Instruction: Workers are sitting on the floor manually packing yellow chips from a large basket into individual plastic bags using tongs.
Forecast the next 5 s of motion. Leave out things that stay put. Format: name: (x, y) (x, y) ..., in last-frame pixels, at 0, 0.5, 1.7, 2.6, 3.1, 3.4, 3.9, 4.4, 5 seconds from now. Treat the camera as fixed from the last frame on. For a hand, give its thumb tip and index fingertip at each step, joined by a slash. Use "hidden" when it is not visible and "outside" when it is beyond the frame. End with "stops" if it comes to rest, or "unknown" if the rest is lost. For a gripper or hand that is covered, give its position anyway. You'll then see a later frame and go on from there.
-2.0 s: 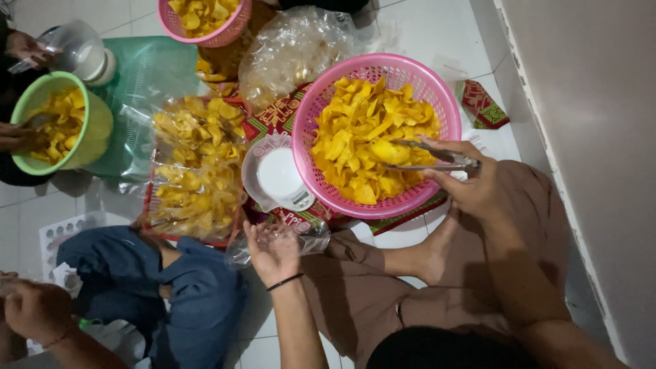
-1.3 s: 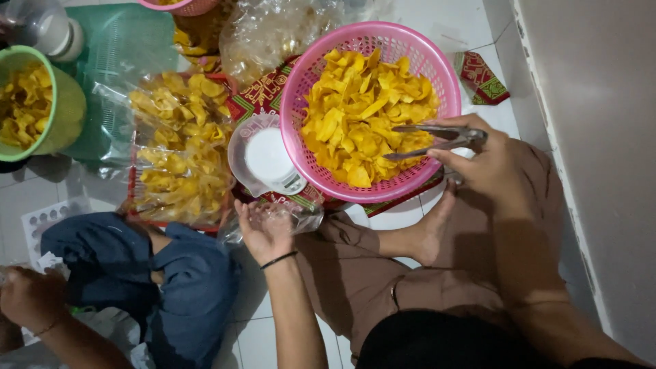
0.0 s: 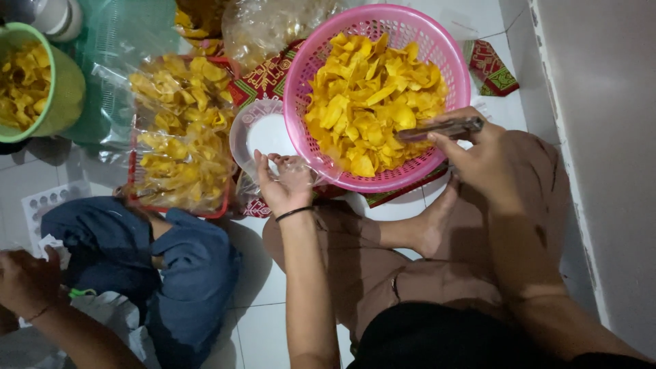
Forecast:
metal tongs: (441, 129) (460, 131) (393, 169) (457, 117) (489, 132) (470, 133) (483, 104) (470, 112) (494, 127)
small clear plastic bag: (290, 174) (290, 167) (363, 157) (303, 182) (313, 175) (313, 173) (297, 186) (305, 185) (317, 153)
yellow chip: hidden (384, 167) (326, 163) (274, 194) (269, 193) (274, 189) (268, 201) (276, 200) (275, 168)
left hand: (265, 156)/(254, 150) (258, 146)/(252, 143) (359, 153)/(357, 134) (279, 176)/(280, 163) (283, 174)/(278, 156) (292, 171)/(284, 152) (271, 183)/(267, 168) (282, 183)/(278, 167) (293, 151)/(282, 130)
right hand: (432, 140)/(436, 119) (471, 122)/(471, 116) (383, 177)/(392, 162) (456, 122)/(465, 107) (494, 131)/(505, 117) (472, 134)/(477, 121) (480, 102)/(491, 94) (466, 113)/(478, 102) (499, 126)/(508, 113)

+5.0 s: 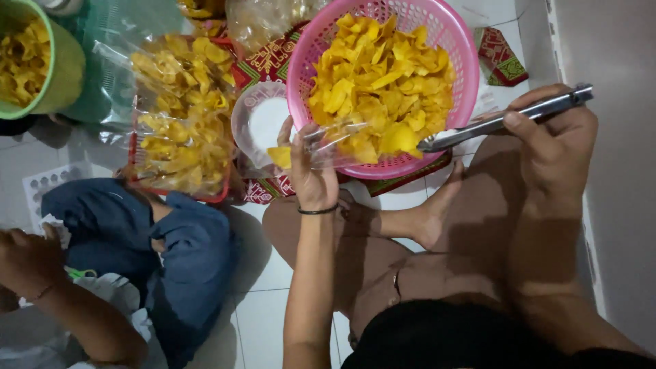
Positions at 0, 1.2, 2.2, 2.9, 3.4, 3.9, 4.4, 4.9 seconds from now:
metal tongs: (505, 119) (527, 122) (441, 139) (478, 168) (499, 200) (544, 127) (475, 106) (419, 122)
small clear plastic bag: (323, 142) (333, 143) (379, 142) (392, 153) (414, 193) (359, 168) (318, 195) (325, 193)
yellow chip: (280, 157) (291, 156) (335, 148) hidden hidden hidden hidden hidden
round yellow chip: (404, 140) (424, 123) (361, 146) (360, 156) (388, 197) (352, 184) (306, 192) (320, 189)
left hand: (299, 140)/(287, 118) (303, 145)/(299, 120) (348, 143)/(352, 121) (397, 199)/(338, 156) (417, 202)/(395, 157) (358, 194)/(339, 178) (334, 196)/(311, 171) (333, 192)/(315, 161)
right hand: (510, 119)/(520, 105) (512, 126)/(539, 109) (439, 158)/(456, 130) (466, 189)/(481, 174) (483, 215)/(501, 197) (576, 136)/(603, 111) (465, 125)/(498, 90) (406, 137)/(424, 99)

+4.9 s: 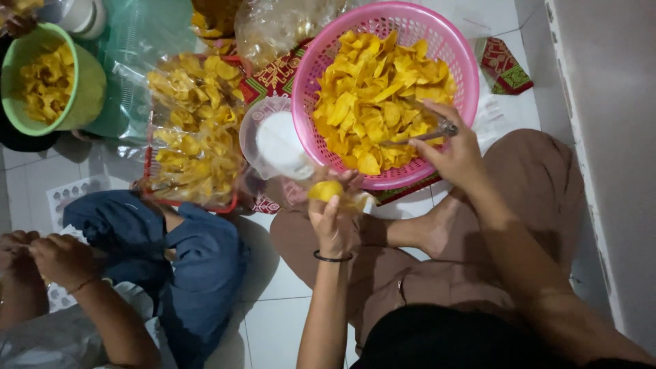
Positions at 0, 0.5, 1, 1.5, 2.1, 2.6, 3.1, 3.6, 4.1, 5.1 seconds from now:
metal tongs: (422, 125) (453, 111) (442, 106) (514, 114) (518, 181) (460, 186) (437, 195) (429, 198) (425, 203) (434, 209)
small clear plastic bag: (330, 195) (323, 194) (323, 184) (340, 166) (351, 160) (372, 165) (395, 181) (390, 196) (375, 185) (365, 203)
round yellow chip: (325, 191) (317, 189) (325, 191) (326, 189) (325, 170) hidden hidden hidden hidden hidden
long yellow chip: hidden hidden hidden hidden (418, 140) (375, 163) (381, 181) (366, 193) (349, 174) (340, 193)
left hand: (337, 194)/(321, 164) (328, 194)/(315, 167) (347, 186)/(326, 176) (346, 180)/(331, 170) (333, 177)/(320, 152) (362, 171)/(344, 147) (386, 185)/(379, 159) (381, 197)/(371, 168) (328, 202)/(355, 187) (331, 191)/(339, 181)
right hand: (410, 140)/(426, 102) (439, 123)/(462, 102) (428, 112)/(440, 93) (497, 130)/(525, 107) (544, 207)/(508, 181) (459, 185)/(445, 176) (424, 214)/(417, 201) (436, 221)/(422, 197) (422, 232)/(414, 206) (430, 228)/(425, 201)

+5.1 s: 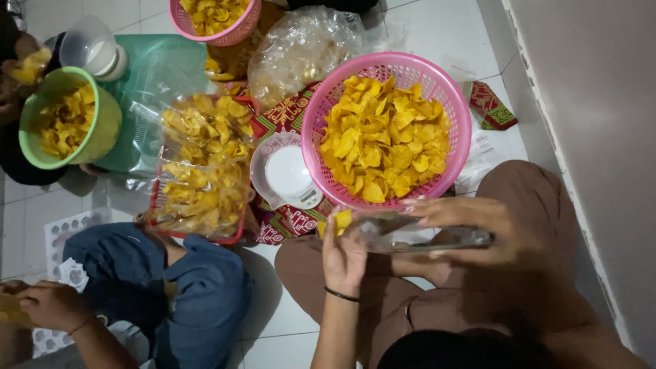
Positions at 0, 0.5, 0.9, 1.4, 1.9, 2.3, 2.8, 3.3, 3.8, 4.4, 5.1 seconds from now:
metal tongs: (430, 234) (459, 158) (418, 163) (416, 164) (440, 130) (451, 136) (482, 123) (441, 130) (457, 125) (512, 208) (459, 221)
small clear plastic bag: (364, 230) (342, 234) (334, 234) (331, 230) (336, 236) (337, 236) (336, 239) (341, 231) (342, 218) (349, 215) (370, 209)
long yellow chip: (339, 220) (316, 234) (309, 233) (307, 228) (311, 232) (313, 234) (312, 237) (316, 229) (321, 215) (333, 203) hidden
small yellow chip: hidden hidden hidden hidden hidden hidden hidden hidden hidden (407, 204) (388, 206)
left hand: (330, 218)/(338, 209) (305, 233)/(314, 224) (299, 232)/(305, 224) (296, 228)/(302, 224) (302, 229)/(308, 226) (302, 229)/(309, 224) (304, 237)/(307, 227) (307, 226)/(313, 222) (312, 216)/(319, 215) (323, 206)/(325, 193) (342, 198)/(345, 182)
right hand: (427, 252)/(422, 227) (454, 179)/(464, 125) (404, 184)/(413, 142) (402, 185)/(411, 146) (425, 140)/(449, 110) (428, 140)/(444, 127) (460, 139)/(487, 103) (427, 145)/(432, 118) (438, 134)/(445, 118) (492, 232)/(486, 205) (449, 213)/(430, 214)

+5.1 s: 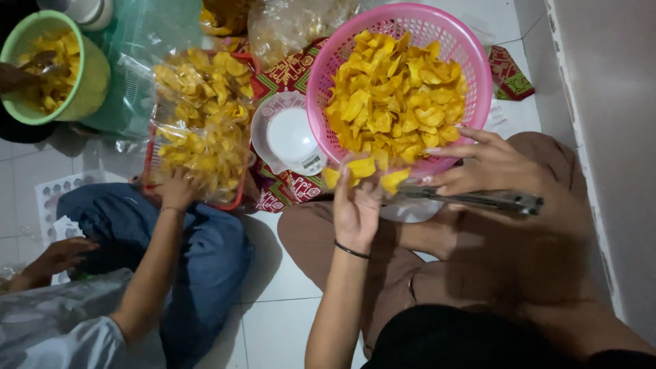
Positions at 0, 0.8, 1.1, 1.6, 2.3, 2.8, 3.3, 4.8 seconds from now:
metal tongs: (466, 197) (461, 121) (438, 128) (442, 127) (445, 124) (463, 115) (447, 117) (453, 124)
small clear plastic bag: (374, 182) (354, 205) (364, 203) (358, 202) (354, 202) (353, 201) (360, 205) (357, 207)
left hand: (345, 170)/(349, 154) (313, 185)/(329, 167) (322, 184)/(332, 169) (317, 184)/(332, 174) (315, 187)/(328, 176) (315, 190)/(330, 173) (319, 186)/(335, 177) (317, 194)/(330, 177)
right hand: (456, 188)/(437, 189) (449, 145)/(454, 96) (427, 147)/(439, 101) (429, 149)/(439, 107) (425, 149)/(435, 104) (439, 131)/(443, 105) (425, 139)/(440, 102) (434, 143)/(436, 106)

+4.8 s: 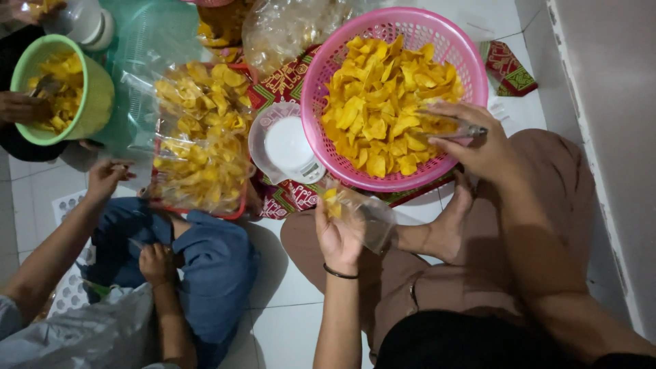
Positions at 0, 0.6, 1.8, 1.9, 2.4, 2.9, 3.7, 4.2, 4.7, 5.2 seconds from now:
metal tongs: (453, 127) (470, 109) (506, 101) (501, 101) (500, 108) (466, 129) (485, 111) (468, 122) (509, 111) (518, 213)
small clear plastic bag: (359, 213) (347, 205) (347, 198) (346, 196) (346, 197) (348, 196) (349, 195) (349, 195) (349, 195) (370, 200)
left hand: (319, 201)/(331, 184) (308, 199)/(320, 179) (307, 199)/(321, 173) (310, 198)/(320, 173) (313, 200)/(324, 176) (315, 201)/(324, 182) (319, 199)/(327, 186) (320, 199)/(325, 185) (320, 200)/(326, 188) (331, 196)/(334, 176)
right hand: (435, 146)/(435, 109) (448, 127)/(450, 106) (477, 115)/(487, 92) (474, 117)/(483, 93) (472, 124)/(480, 103) (450, 147)/(444, 128) (459, 128)/(464, 107) (444, 136)/(451, 111) (476, 122)/(488, 102) (505, 223)/(473, 214)

